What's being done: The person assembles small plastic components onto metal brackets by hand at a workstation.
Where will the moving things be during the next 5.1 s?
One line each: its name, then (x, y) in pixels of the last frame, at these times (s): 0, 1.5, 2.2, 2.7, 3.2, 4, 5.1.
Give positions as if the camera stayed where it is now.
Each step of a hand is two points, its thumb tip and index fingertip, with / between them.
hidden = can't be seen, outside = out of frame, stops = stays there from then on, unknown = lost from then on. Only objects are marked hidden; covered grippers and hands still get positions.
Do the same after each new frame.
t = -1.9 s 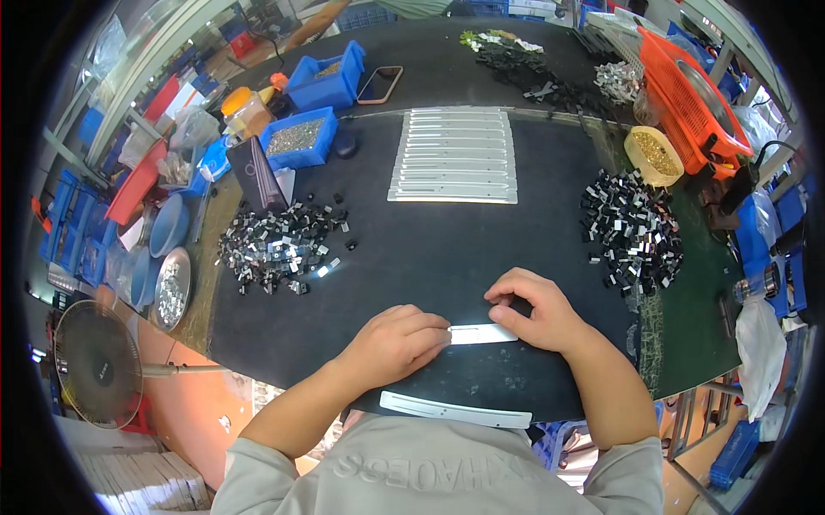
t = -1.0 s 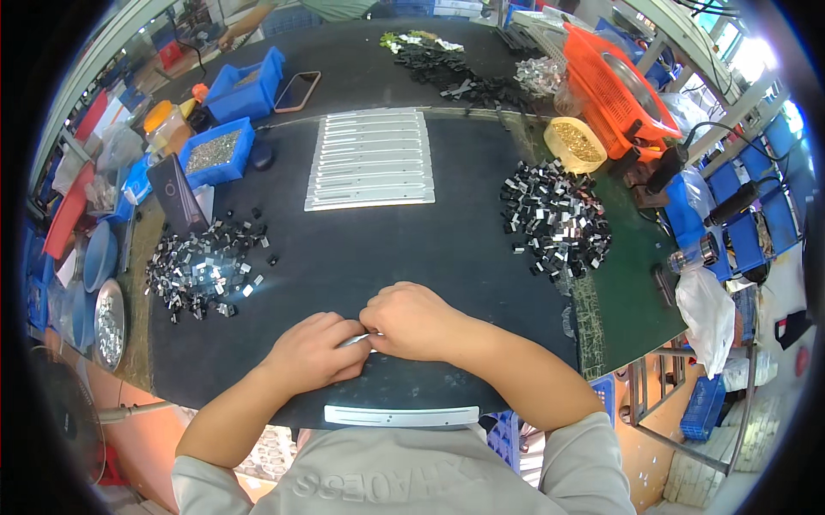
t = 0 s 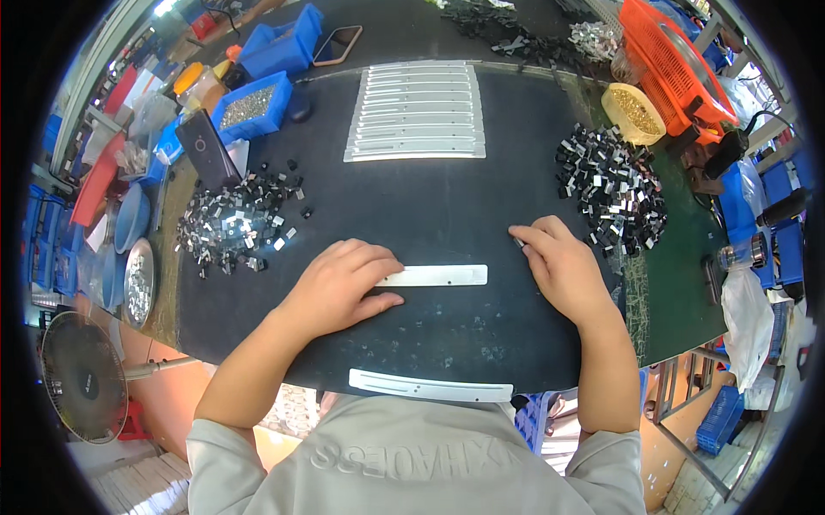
silver metal bracket: (423, 276) (420, 168) stops
silver metal bracket: (429, 389) (429, 389) (429, 359) (387, 342) (392, 342) (389, 342) (385, 342)
small black and silver plastic clip: (520, 242) (516, 236) (521, 235) (429, 337) (430, 339) (428, 341) hidden
left hand: (393, 289)/(393, 266) (409, 175)/(407, 157) (403, 373)/(422, 362) (404, 359)/(407, 324) (407, 360)/(417, 343) (400, 361)/(423, 339) (394, 359)/(412, 337)
right hand: (525, 251)/(517, 229) (517, 248)/(518, 230) (523, 247)/(522, 229) (439, 350)/(433, 343) (438, 359)/(433, 335) (436, 361)/(433, 332) (446, 346)/(445, 322)

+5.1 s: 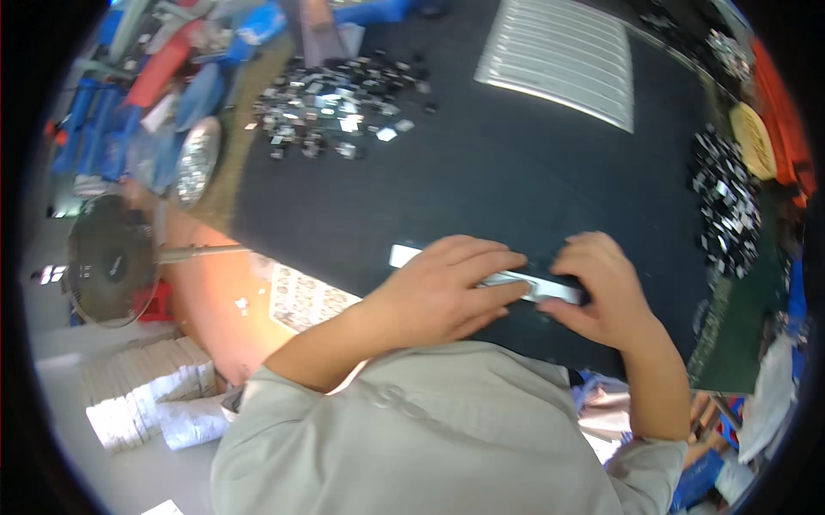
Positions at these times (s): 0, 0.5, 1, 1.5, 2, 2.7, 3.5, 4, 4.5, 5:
small black and silver plastic clip: hidden (351, 154) (353, 155) (504, 243) (502, 248) (512, 264) (520, 271) (490, 278) hidden hidden
left hand: (487, 296)/(518, 278) (354, 168)/(351, 143) (353, 167)/(348, 152) (484, 250)/(509, 234) (487, 261)/(503, 228) (490, 261)/(506, 248) (507, 271)/(524, 255) (479, 294)/(492, 272) (468, 292)/(490, 274) (460, 288)/(476, 278)
right hand: (546, 298)/(558, 272) (594, 243)/(600, 236) (597, 241)/(603, 234) (504, 273)/(512, 259) (538, 273)/(555, 265) (515, 290)/(527, 283) (512, 287)/(530, 275) (565, 233)/(568, 226) (554, 233)/(555, 227) (543, 226)/(547, 221)

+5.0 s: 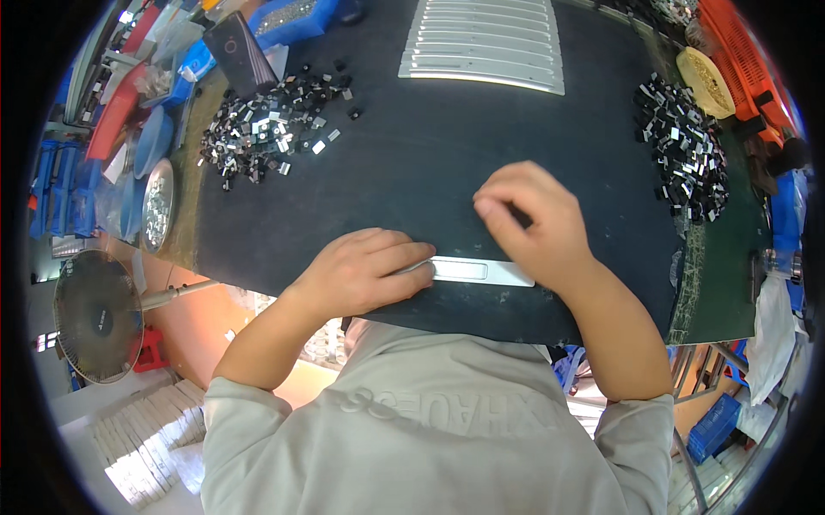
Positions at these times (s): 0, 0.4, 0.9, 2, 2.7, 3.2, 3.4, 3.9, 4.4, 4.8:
silver metal bracket: (441, 268) (445, 270) (447, 246) (495, 90) stops
beige wrapping paper: hidden hidden hidden hidden (611, 362) (611, 362) (610, 360) (615, 392) (667, 410) (559, 233)
left hand: (414, 283)/(426, 270) (418, 283)/(425, 273) (423, 255)/(429, 232) (463, 97)/(459, 77) (448, 78)/(450, 62) (447, 74)/(449, 59) (447, 76)/(451, 62) (440, 77)/(449, 63) (447, 81)/(456, 64) (489, 374)/(508, 386)
right hand: (482, 206)/(485, 200) (508, 166)/(508, 165) (531, 142)/(530, 146) (585, 109)/(577, 116) (712, 364)/(711, 363) (597, 357)/(590, 368) (596, 367)/(588, 377) (605, 405)/(599, 402) (653, 419)/(654, 402) (577, 267)/(588, 215)

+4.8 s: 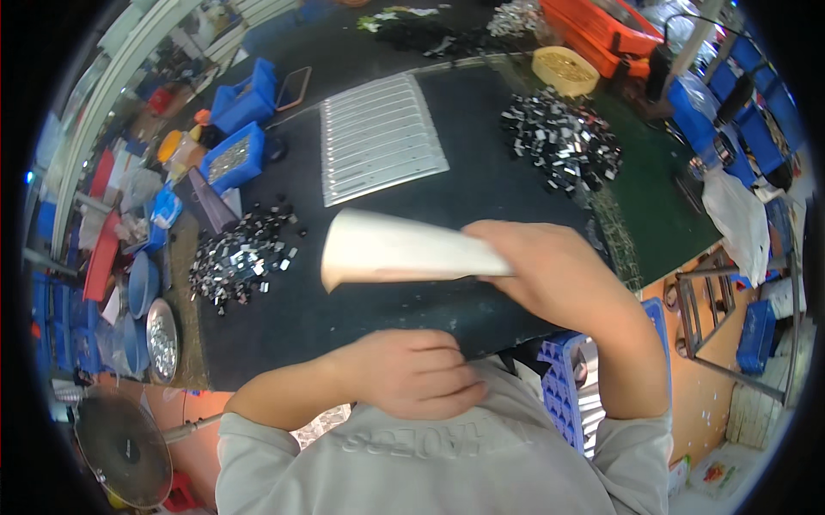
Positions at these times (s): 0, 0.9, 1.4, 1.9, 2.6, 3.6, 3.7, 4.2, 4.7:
silver metal bracket: hidden hidden (384, 236) (384, 236) hidden (415, 270) (403, 257) (404, 248) (403, 247)
bunch of silver metal brackets: hidden (283, 305) (421, 277) (421, 280) (425, 310) (428, 342) stops
beige wrapping paper: (415, 250) (267, 158) (485, 49) (612, 328) hidden hidden hidden hidden hidden
small black and silver plastic clip: hidden hidden hidden hidden hidden (550, 172) (518, 182) (469, 189) (442, 234)
left hand: (458, 381)/(475, 383) (466, 358)/(477, 311) (457, 340)/(483, 306) (449, 325)/(445, 260) (424, 353)/(436, 281) (416, 293)/(412, 282) (414, 278)/(410, 267) (405, 268)/(407, 229) (407, 268)/(409, 216)
right hand: (486, 274)/(474, 235) (292, 58)/(311, 84) (684, 60)/(678, 68) (576, 433)/(564, 408) (503, 347)/(510, 339) (544, 188)/(551, 177) (518, 185)/(520, 173) (476, 196)/(468, 179) (450, 243)/(448, 232)

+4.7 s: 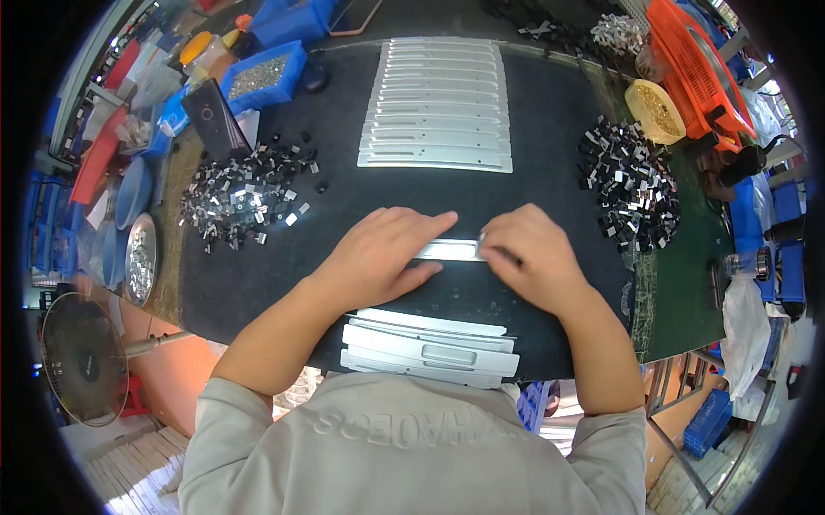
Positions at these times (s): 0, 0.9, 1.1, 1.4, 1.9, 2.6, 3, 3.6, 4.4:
left hand: (430, 265)/(453, 213) (439, 267)/(464, 248) (441, 265)/(463, 249) (441, 264)/(463, 250) (441, 268)/(467, 253) (441, 267)/(467, 253) (447, 269)/(467, 254) (327, 191)/(321, 176) (336, 192)/(335, 177)
right hand: (486, 256)/(488, 246) (472, 264)/(474, 231) (472, 265)/(475, 232) (474, 265)/(475, 232) (480, 269)/(481, 230) (481, 268)/(479, 233) (486, 268)/(485, 232) (498, 253)/(492, 223) (500, 243)/(497, 222)

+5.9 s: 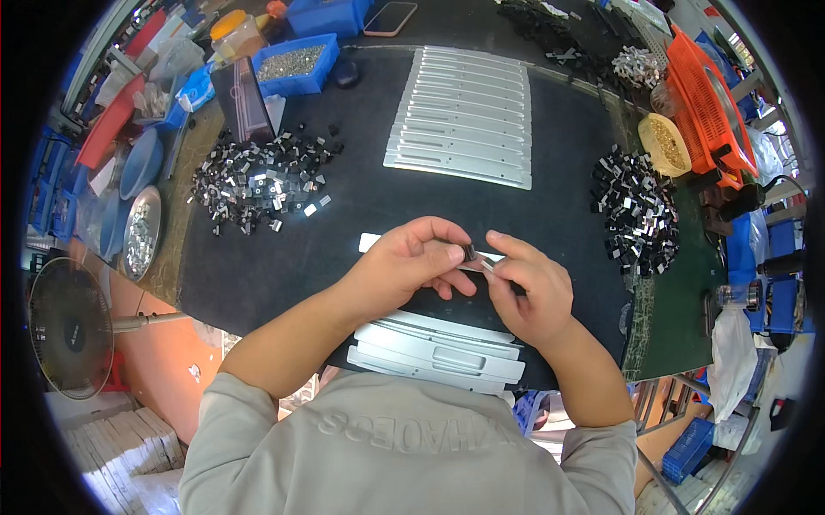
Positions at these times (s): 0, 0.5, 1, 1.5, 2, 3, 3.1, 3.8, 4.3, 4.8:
silver metal bracket: (441, 255) (441, 255) (448, 257) (446, 257) (435, 256) (445, 235) (444, 232) (457, 189) stops
silver metal bracket: (445, 326) (445, 326) (445, 326) (445, 326) (445, 326) (445, 326) (445, 326) (445, 326) (445, 326) (442, 280)
small black and silver plastic clip: (469, 252) (476, 268) (441, 256) hidden hidden hidden hidden hidden hidden hidden
left hand: (455, 250)/(465, 244) (464, 268)/(474, 255) (436, 266)/(442, 247) (426, 270)/(444, 254) (405, 266)/(419, 255) (423, 246)/(429, 227) (423, 244)/(430, 224) (437, 194)/(442, 172) (444, 307)/(455, 290) (432, 284)/(443, 269)
right hand: (484, 271)/(496, 267) (468, 281)/(485, 271) (553, 218)/(554, 217) (538, 216)/(537, 218) (516, 220)/(521, 218) (546, 222)/(556, 219) (544, 221)/(554, 218) (544, 234)/(549, 213) (545, 230)/(550, 218) (486, 283)/(488, 274)

